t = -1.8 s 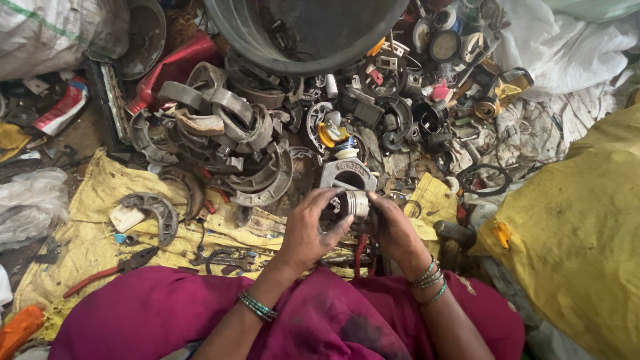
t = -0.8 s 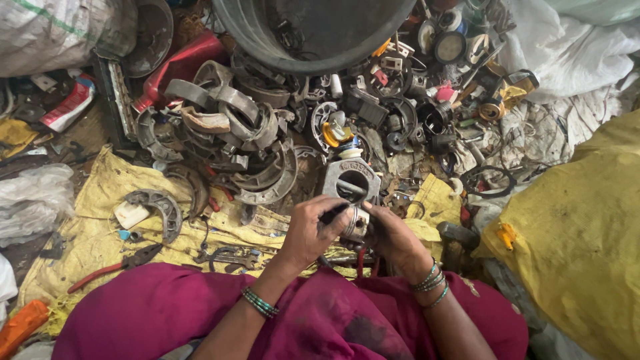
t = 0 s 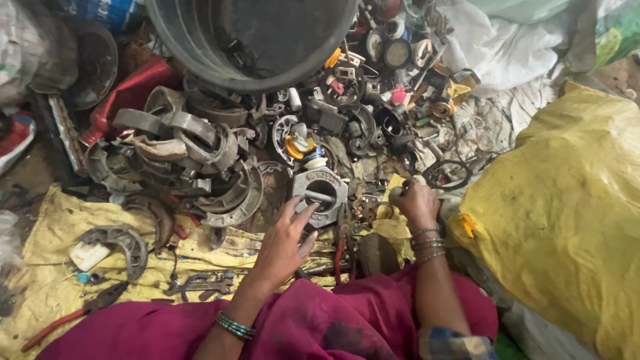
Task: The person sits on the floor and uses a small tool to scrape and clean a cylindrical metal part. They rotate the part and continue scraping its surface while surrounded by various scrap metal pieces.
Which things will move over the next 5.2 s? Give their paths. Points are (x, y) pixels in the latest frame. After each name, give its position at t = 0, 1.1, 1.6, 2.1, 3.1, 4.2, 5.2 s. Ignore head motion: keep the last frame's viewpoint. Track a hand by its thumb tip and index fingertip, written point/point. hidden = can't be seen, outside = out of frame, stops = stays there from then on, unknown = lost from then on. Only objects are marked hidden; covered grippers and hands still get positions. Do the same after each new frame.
grooved metal piston: (399, 195) (388, 211) stops
grooved metal piston with dark crown: (408, 160) (397, 146) (304, 219) (301, 226) (297, 223) (299, 233) (296, 238)
left hand: (316, 235)/(313, 202) (316, 232)/(313, 203) (327, 236)/(309, 189) (321, 239)/(308, 199) (309, 217)/(300, 194) (315, 240)/(305, 202) (314, 247)/(305, 208)
right hand: (393, 197)/(404, 188) (383, 148)/(386, 146) (341, 213)/(333, 209) (339, 221)/(333, 210) (331, 218)/(322, 194) (334, 209)/(325, 206) (332, 229)/(326, 209)

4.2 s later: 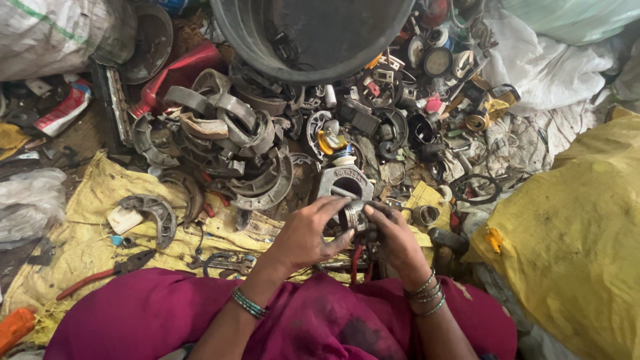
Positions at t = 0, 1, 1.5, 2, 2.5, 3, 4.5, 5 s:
left hand: (352, 234)/(346, 197) (350, 239)/(345, 202) (345, 240)/(343, 202) (342, 243)/(342, 204) (359, 248)/(347, 195) (356, 245)/(347, 200) (353, 252)/(354, 207) (355, 246)/(349, 200)
right hand: (370, 209)/(359, 205) (367, 227)/(362, 207) (354, 221)/(350, 215) (349, 223)/(349, 218) (368, 209)/(358, 212) (372, 207)/(363, 212) (368, 205)/(356, 210) (369, 207)/(357, 208)

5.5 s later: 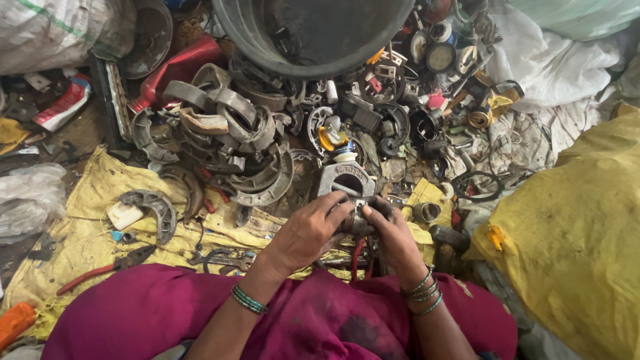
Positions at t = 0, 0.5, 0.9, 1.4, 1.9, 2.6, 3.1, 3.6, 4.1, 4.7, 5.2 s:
grooved metal piston with dark crown: (356, 216) (357, 204) (355, 204) (352, 208) (351, 214) (351, 215) (352, 214) (352, 219) (366, 228) (374, 244) (384, 240)
left hand: (338, 236)/(349, 203) (349, 229)/(344, 205) (347, 217)/(340, 198) (349, 223)/(337, 188) (351, 241)/(343, 192) (351, 242)/(337, 191) (349, 230)/(342, 200) (341, 208)/(336, 200) (351, 249)/(369, 214) (361, 249)/(379, 241) (368, 249)/(385, 240)
right hand: (366, 208)/(360, 200) (365, 214)/(364, 191) (352, 226)/(361, 194) (350, 231)/(362, 196) (352, 234)/(362, 205) (353, 240)/(359, 198) (353, 239)/(359, 198) (358, 234)/(355, 200) (380, 220)/(379, 203) (377, 225)/(368, 225) (376, 238)/(382, 222)

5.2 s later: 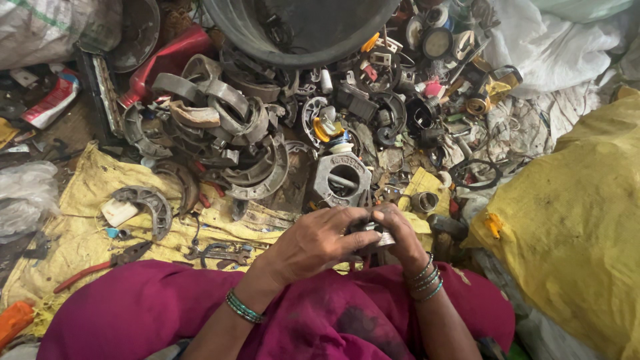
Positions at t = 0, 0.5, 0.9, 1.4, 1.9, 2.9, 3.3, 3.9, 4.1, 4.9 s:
grooved metal piston with dark crown: (376, 233) (373, 219) (356, 204) (348, 208) (345, 208) (347, 214) (344, 207) stops
left hand: (359, 243)/(377, 234) (354, 236)/(371, 215) (349, 228)/(344, 182) (352, 237)/(340, 187) (352, 235)/(341, 187) (345, 243)/(346, 193) (345, 234)/(336, 184) (346, 241)/(333, 189) stops
right hand: (370, 231)/(375, 215) (385, 200)/(365, 200) (376, 213)/(364, 185) (365, 224)/(353, 188) (360, 220)/(348, 187) (356, 220)/(352, 195) (353, 228)/(345, 191) (369, 210)/(357, 193) (366, 215)/(351, 193) (355, 236)/(354, 195)

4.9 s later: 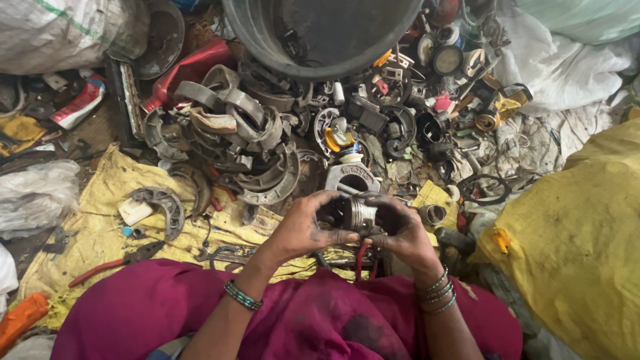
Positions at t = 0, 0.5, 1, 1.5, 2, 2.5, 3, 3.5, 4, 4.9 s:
left hand: (357, 244)/(344, 199) (356, 248)/(348, 198) (356, 248)/(347, 197) (355, 240)/(351, 200) (351, 235)/(350, 187) (348, 232)/(351, 194) (346, 225)/(349, 203) (343, 207)/(341, 195) (336, 197)/(333, 192) (349, 217)/(347, 199)
right hand: (367, 243)/(367, 203) (368, 245)/(372, 212) (369, 245)/(367, 204) (366, 240)/(364, 197) (363, 233)/(368, 194) (365, 232)/(383, 192) (361, 228)/(378, 192) (358, 221)/(368, 202) (360, 221)/(369, 201) (369, 213)/(372, 197)

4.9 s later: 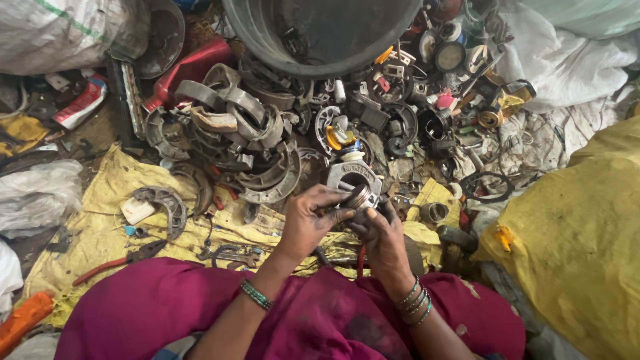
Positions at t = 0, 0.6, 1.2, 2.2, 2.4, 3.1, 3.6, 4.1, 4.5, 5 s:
grooved metal piston with dark crown: (361, 201) (359, 206) (364, 199) (364, 216) (361, 218) (369, 204) (400, 191) (378, 200) (367, 208) (367, 211)
thin metal piston ring: (342, 204) (339, 202) (342, 197) (341, 201) (340, 200) (361, 224) hidden hidden hidden hidden
left hand: (351, 214)/(349, 196) (344, 202)/(342, 198) (347, 203)/(345, 193) (340, 205)/(339, 200) (340, 204)/(341, 200) (347, 240)/(361, 232) (348, 104)/(330, 63) (373, 230)/(376, 177) (369, 228)/(365, 190) (370, 234)/(365, 193)
right hand: (372, 210)/(375, 194) (368, 218)/(368, 195) (369, 214)/(372, 187) (367, 235)/(371, 203) (360, 239)/(369, 201) (386, 194)/(369, 200) (419, 192)/(404, 187) (402, 195)/(377, 194) (399, 195)/(366, 196) (387, 205)/(374, 201)

